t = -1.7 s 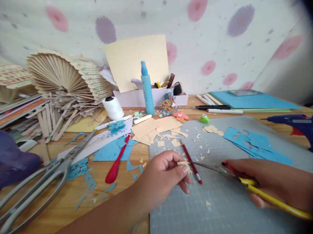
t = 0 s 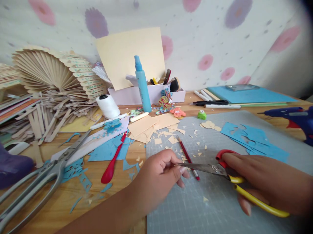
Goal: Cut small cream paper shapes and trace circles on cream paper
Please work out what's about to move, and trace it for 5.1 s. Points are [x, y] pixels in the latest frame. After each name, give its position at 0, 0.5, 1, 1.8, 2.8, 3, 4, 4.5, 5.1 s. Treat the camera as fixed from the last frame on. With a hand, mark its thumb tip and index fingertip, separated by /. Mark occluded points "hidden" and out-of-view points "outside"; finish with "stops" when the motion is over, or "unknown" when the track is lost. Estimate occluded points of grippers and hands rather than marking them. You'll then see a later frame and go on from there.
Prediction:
scissors with yellow and red handles: [227, 175] [229, 174] [227, 174] [223, 174] [222, 168] [226, 164] [222, 169] [221, 170] [220, 171]
small rounded cream paper piece: [178, 165] [179, 164] [180, 164] [178, 162] [178, 161] [176, 158] [175, 150] [177, 153] [180, 158]
left hand: [181, 168]/[179, 173] [183, 166]/[178, 171] [183, 167]/[178, 172] [184, 166]/[176, 169] [184, 164]/[178, 168] [181, 160]/[177, 165] [180, 153]/[172, 156] [182, 160]/[175, 160] [182, 163]/[179, 165]
right hand: [230, 186]/[226, 180] [246, 184]/[229, 177] [239, 187]/[228, 178] [229, 190]/[224, 180] [221, 179]/[223, 179] [227, 174]/[226, 174] [222, 181]/[219, 176] unknown

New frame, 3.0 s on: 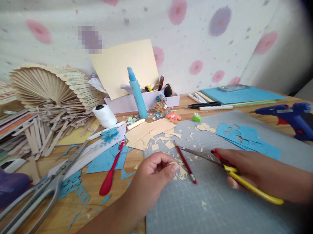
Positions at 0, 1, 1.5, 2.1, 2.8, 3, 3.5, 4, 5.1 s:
scissors with yellow and red handles: [223, 166] [219, 171] [218, 172] [218, 173] [218, 175] [217, 176] [226, 176] [222, 178] [225, 172]
small rounded cream paper piece: [173, 164] [170, 156] [173, 159] [176, 164] [177, 167] [178, 168] [177, 170] [176, 172] [175, 166]
left hand: [177, 165]/[173, 171] [175, 159]/[168, 163] [177, 165]/[171, 166] [178, 169]/[176, 171] [179, 173]/[177, 177] [176, 173]/[176, 179] [179, 175]/[175, 177] [180, 178]/[175, 180] [181, 168]/[173, 169]
right hand: [224, 176]/[223, 176] [219, 183]/[216, 179] unknown

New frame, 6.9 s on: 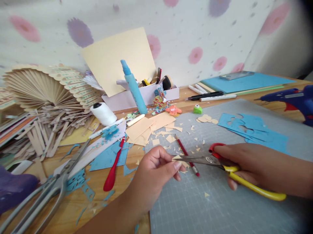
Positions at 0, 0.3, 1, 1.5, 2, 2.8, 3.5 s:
scissors with yellow and red handles: [221, 164] [220, 164] [214, 165] [227, 155] [235, 137] [247, 107] [229, 130]
left hand: [182, 163]/[169, 166] [184, 164]/[169, 168] [180, 162]/[168, 167] [180, 161]/[173, 162] [186, 157]/[185, 166] [206, 113]/[204, 111] [171, 142]/[168, 140]
right hand: [222, 176]/[220, 173] [221, 175]/[220, 171] [220, 175]/[225, 172] [227, 170]/[226, 161] unknown

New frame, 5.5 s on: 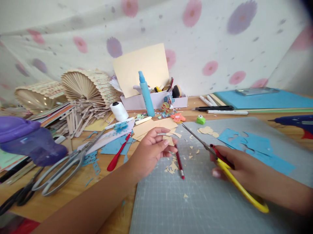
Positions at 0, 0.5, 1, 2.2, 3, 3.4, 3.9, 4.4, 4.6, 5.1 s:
scissors with yellow and red handles: [217, 158] [215, 164] [213, 171] [213, 166] [214, 175] stops
small square cream paper piece: [168, 140] [165, 142] [172, 147] [173, 151] [173, 154] stops
left hand: [173, 141]/[168, 134] [166, 139]/[161, 145] [174, 149]/[166, 147] [174, 153]/[169, 154] [176, 155]/[168, 158] [179, 157]/[169, 159] [177, 157]/[165, 159] [175, 156]/[171, 156] stops

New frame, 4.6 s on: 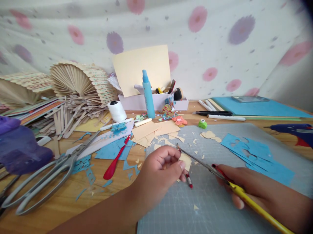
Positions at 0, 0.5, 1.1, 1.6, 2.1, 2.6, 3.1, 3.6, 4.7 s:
small square cream paper piece: [185, 162] [186, 163] [182, 161] [179, 157] stops
left hand: [188, 164]/[181, 163] [190, 165]/[181, 165] [186, 160]/[181, 165] [184, 156]/[179, 158] [184, 157]/[179, 159] [185, 159]/[179, 161] [184, 157]/[178, 160] [184, 158]/[177, 160] [185, 157]/[180, 157]
right hand: [219, 191]/[225, 206] [220, 195]/[224, 206] [228, 197]/[222, 195] [226, 199]/[217, 194] [222, 197]/[222, 200] [218, 189]/[228, 209] [219, 189]/[229, 209] [219, 197]/[231, 209] [225, 193]/[234, 201]

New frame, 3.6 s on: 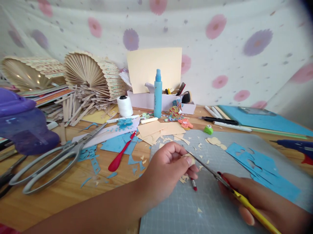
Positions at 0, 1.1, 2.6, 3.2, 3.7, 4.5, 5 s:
small square cream paper piece: [189, 159] [189, 158] [189, 156] [189, 155] [188, 155] [186, 154] [185, 151]
left hand: [193, 158]/[187, 160] [195, 158]/[189, 157] [194, 158]/[182, 162] [194, 157]/[184, 161] [194, 157]/[184, 162] [193, 159]/[182, 161] [195, 157]/[185, 151]
right hand: [226, 202]/[236, 215] [230, 199]/[238, 208] [222, 198]/[231, 210] [224, 197]/[231, 210] [221, 194]/[229, 209] [233, 205]/[217, 191] [221, 191]/[220, 191]

